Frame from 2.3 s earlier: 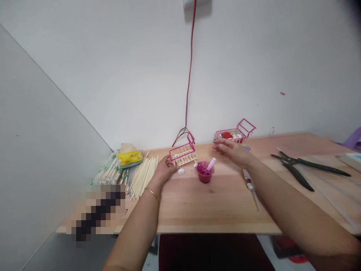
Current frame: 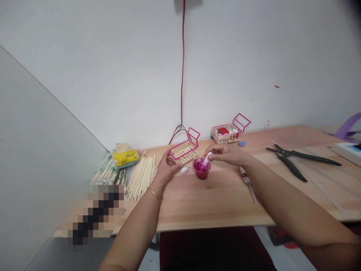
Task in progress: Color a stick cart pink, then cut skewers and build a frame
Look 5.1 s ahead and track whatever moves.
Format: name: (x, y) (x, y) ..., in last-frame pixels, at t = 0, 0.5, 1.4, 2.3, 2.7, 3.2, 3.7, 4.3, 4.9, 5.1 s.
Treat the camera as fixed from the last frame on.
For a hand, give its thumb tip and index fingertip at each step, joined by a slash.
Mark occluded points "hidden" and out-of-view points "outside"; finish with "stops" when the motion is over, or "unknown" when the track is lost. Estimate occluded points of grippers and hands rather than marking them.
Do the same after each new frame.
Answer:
empty pink-rimmed stick cart with white wheels: (184, 152) (175, 146) (177, 146) (179, 148) (180, 148) (181, 149) stops
pale pink paintbrush: (206, 160) (207, 156) (210, 151) (214, 135) (212, 137) (214, 136) (202, 138) (200, 138) (202, 141) (203, 142)
left hand: (184, 165)/(175, 151) (176, 159)/(164, 146) (176, 159)/(165, 146) (178, 160)/(170, 147) (177, 161)/(169, 147) (179, 161)/(170, 147) (181, 162)/(174, 147) (181, 163)/(176, 148) (180, 161)/(173, 147) (180, 161)/(173, 147)
right hand: (209, 158)/(206, 157) (211, 155)/(208, 154) (214, 144)/(211, 147) (224, 131)/(218, 130) (221, 135)/(216, 133) (221, 134)/(216, 133) (206, 142)/(200, 138) (206, 142)/(198, 138) (207, 144)/(201, 140) (208, 144)/(202, 141)

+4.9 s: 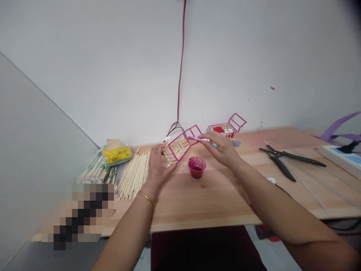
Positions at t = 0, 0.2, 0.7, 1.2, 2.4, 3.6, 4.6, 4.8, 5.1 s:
pale pink paintbrush: (198, 139) (199, 141) (199, 142) (199, 142) (201, 142) (196, 139) (188, 144) (187, 145) (194, 139)
right hand: (204, 143)/(197, 138) (204, 143)/(198, 139) (204, 144)/(199, 141) (205, 144)/(200, 142) (205, 144)/(200, 141) (206, 144)/(201, 138) (198, 150)/(192, 144) (197, 151)/(191, 144) (202, 142)/(196, 137)

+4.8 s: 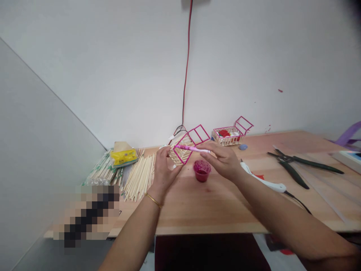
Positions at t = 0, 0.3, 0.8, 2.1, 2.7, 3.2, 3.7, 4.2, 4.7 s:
empty pink-rimmed stick cart with white wheels: (182, 149) (183, 149) (183, 149) (181, 148) (178, 145) stops
pale pink paintbrush: (192, 148) (199, 142) (193, 150) (197, 152) (203, 151) (203, 147) (203, 146) (208, 139) (201, 149)
left hand: (182, 162)/(172, 148) (182, 163)/(173, 149) (183, 163)/(173, 149) (181, 162)/(171, 148) (177, 161)/(165, 147) stops
right hand: (202, 154)/(196, 148) (207, 146)/(202, 140) (204, 153)/(197, 147) (207, 155)/(200, 150) (211, 152)/(205, 148) (211, 149)/(206, 145) (212, 148)/(206, 144) (215, 142)/(211, 137) (209, 152)/(203, 148)

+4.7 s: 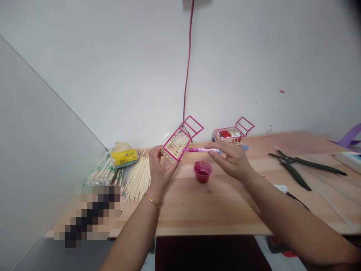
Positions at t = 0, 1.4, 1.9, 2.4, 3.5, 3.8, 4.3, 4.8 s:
empty pink-rimmed stick cart with white wheels: (177, 145) (173, 147) (176, 150) (177, 151) (198, 141) (203, 137) stops
pale pink paintbrush: (202, 150) (208, 167) stops
left hand: (178, 161)/(164, 147) (159, 151)/(166, 149) (170, 157)/(166, 149) (175, 163)/(169, 155) (191, 150)/(187, 149) (195, 146)/(192, 144) (197, 146)/(194, 145) (196, 151)/(192, 148)
right hand: (211, 153)/(204, 148) (213, 145)/(214, 149) (215, 143)/(215, 148) (215, 144)/(216, 149) (230, 134)/(228, 141) (242, 129)/(238, 136) (253, 133)/(253, 134) (248, 133)/(249, 132)

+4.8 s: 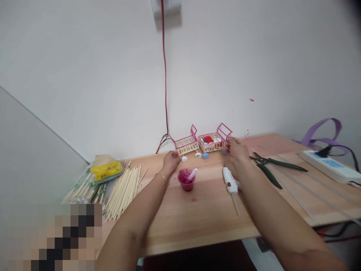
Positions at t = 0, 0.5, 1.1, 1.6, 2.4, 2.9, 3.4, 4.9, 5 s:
pale pink paintbrush: (192, 175) (192, 175) (192, 175) (188, 176) (164, 157) stops
small cup of pink paint: (187, 180) (187, 180) (188, 180) (184, 179) (161, 159) stops
short wooden stick: (143, 176) (143, 176) (143, 176) (143, 176) (145, 173) (165, 162) (188, 151) (187, 147) (187, 147)
left hand: (182, 158)/(179, 156) (178, 156)/(179, 156) (146, 159)/(146, 168) (124, 158)/(129, 167) (141, 178)/(141, 179) (160, 167)/(160, 171) (183, 155)/(182, 156) (182, 150)/(183, 150) (182, 150)/(183, 150)
right hand: (227, 139)/(228, 138) (223, 138)/(224, 139) (201, 186)/(189, 167) (187, 188)/(180, 175) (157, 165)/(163, 156) (171, 165)/(172, 162) (188, 147)/(192, 150) (189, 142)/(191, 148) (189, 142)/(191, 149)

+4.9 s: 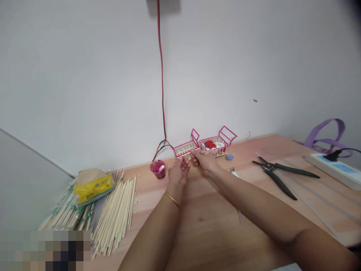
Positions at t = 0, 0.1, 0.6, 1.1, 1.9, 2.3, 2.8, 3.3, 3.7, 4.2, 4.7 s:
short wooden stick: (188, 154) (189, 154) (189, 155) (184, 178) (182, 188) (181, 189) (184, 186) (187, 188) (186, 191) stops
long wooden skewer: hidden hidden hidden hidden hidden (121, 185) (170, 171) (185, 184) (183, 186) (184, 185) (182, 179)
left hand: (182, 158)/(183, 158) (183, 158)/(183, 159) (183, 159)/(183, 161) (176, 172)/(179, 176) (131, 197)/(131, 195) (129, 195)/(128, 195) (179, 181)/(179, 179) (189, 188)/(189, 191) (187, 190)/(187, 195) (187, 190)/(188, 195) (185, 184)/(186, 178)
right hand: (190, 150)/(193, 156) (190, 150)/(193, 156) (190, 151)/(196, 157) (191, 178)/(196, 182) (190, 189)/(191, 191) (189, 192)/(192, 192) (188, 199)/(186, 192) (186, 198)/(187, 199) (186, 198)/(186, 200) (185, 197)/(184, 199) (185, 198)/(187, 202)

